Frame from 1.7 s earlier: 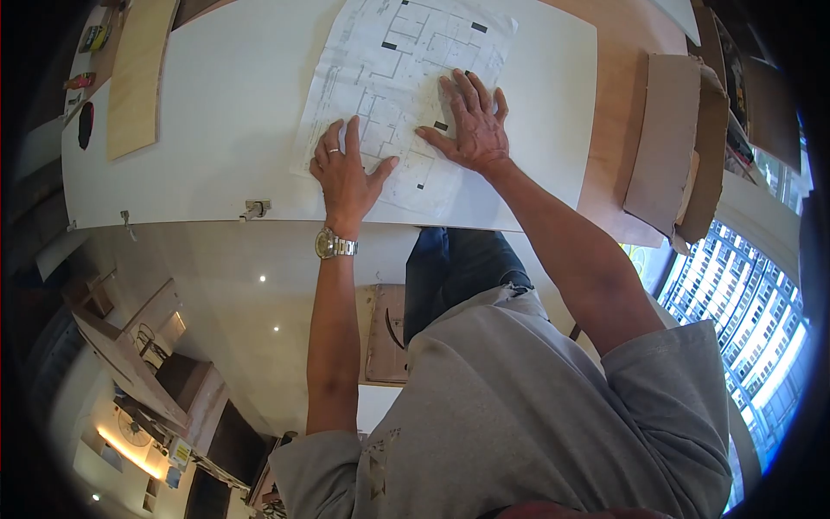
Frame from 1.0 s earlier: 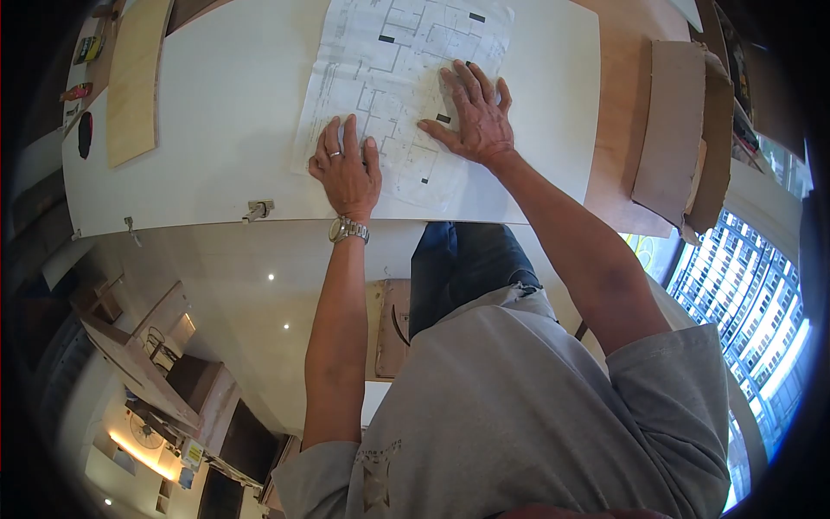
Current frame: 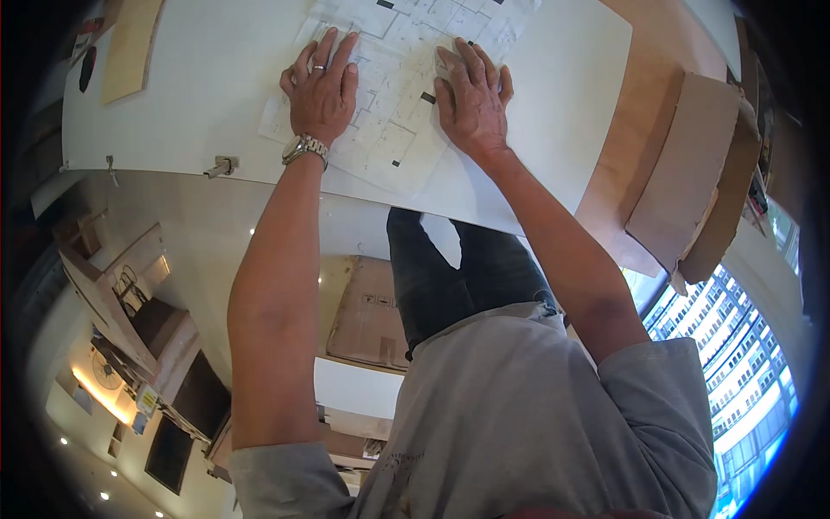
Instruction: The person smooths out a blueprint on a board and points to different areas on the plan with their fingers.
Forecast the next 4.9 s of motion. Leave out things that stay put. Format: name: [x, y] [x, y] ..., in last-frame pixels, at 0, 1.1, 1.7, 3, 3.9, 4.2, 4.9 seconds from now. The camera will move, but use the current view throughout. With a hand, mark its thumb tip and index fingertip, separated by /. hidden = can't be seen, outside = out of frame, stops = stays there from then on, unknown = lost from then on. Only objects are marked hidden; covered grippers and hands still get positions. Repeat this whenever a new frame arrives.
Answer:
right hand: [440, 86]/[442, 53] [443, 77]/[445, 49] [459, 50]/[458, 28] [459, 51]/[457, 25] [420, 114]/[415, 81] [419, 113]/[418, 78] [419, 110]/[420, 74]

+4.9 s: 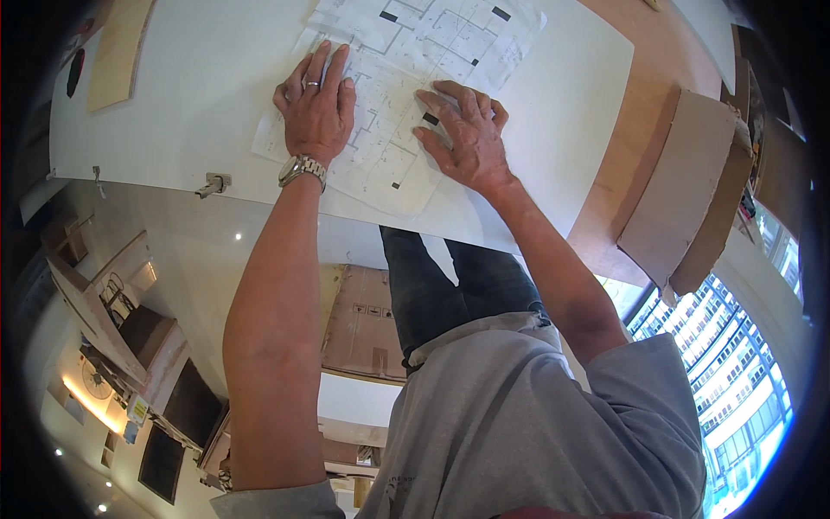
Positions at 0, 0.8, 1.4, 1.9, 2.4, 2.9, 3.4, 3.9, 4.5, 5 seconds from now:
right hand: [422, 133]/[425, 95] [430, 122]/[442, 78] stops

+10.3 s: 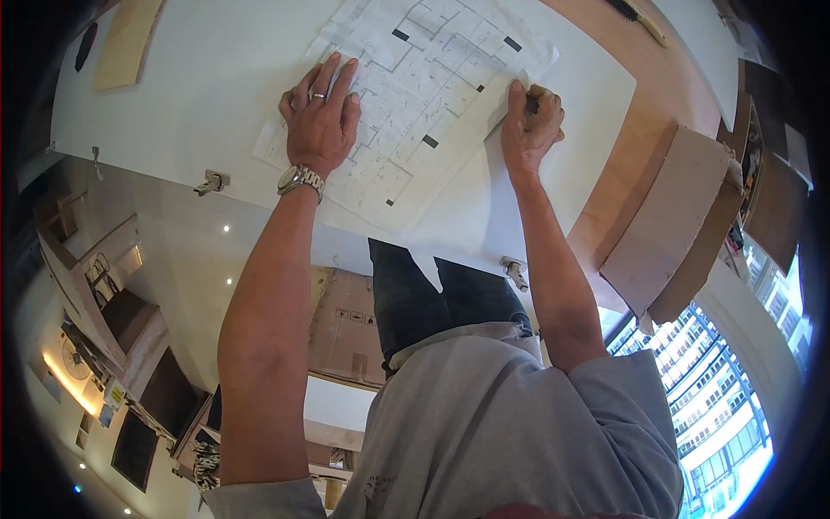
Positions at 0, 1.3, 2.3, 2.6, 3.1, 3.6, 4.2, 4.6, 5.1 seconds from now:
white paper floor-plan blueprint: [397, 96] [395, 93] [394, 94] [390, 93] [381, 86] [396, 90] [403, 94] stops
right hand: [510, 86]/[521, 94] [443, 172]/[477, 175] [443, 195]/[477, 187] [447, 192]/[468, 189] stops

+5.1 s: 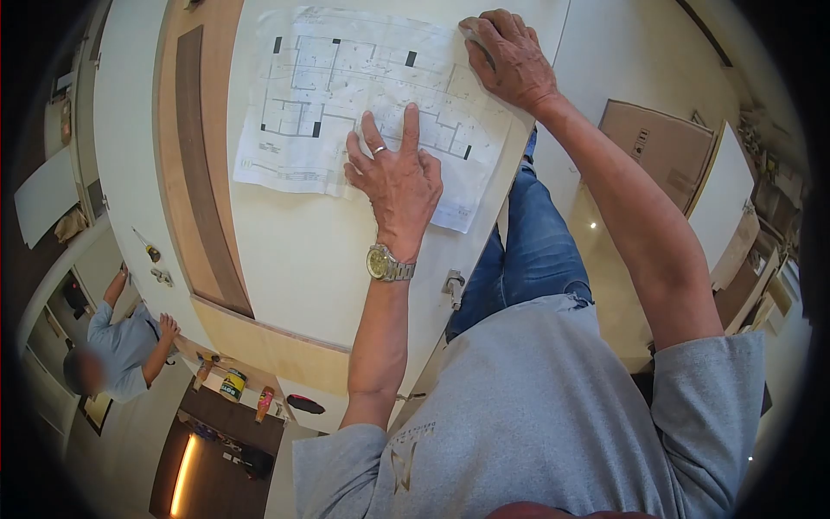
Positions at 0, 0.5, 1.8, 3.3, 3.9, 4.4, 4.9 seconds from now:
left hand: [419, 157]/[415, 109] [419, 158]/[417, 109] [420, 156]/[418, 104] [421, 156]/[418, 104] [421, 157]/[415, 104] [422, 156]/[397, 98] [422, 155]/[394, 98]

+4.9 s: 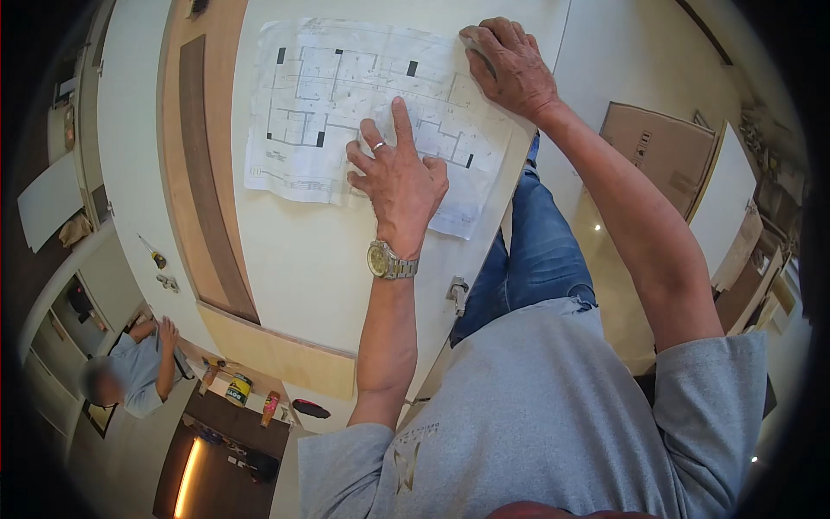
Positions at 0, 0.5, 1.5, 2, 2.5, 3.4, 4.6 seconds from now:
left hand: [424, 163]/[396, 107] [422, 163]/[395, 105] [422, 165]/[390, 108] [421, 166]/[386, 112] [422, 167]/[382, 117] [404, 163]/[368, 120] [378, 174]/[338, 128]

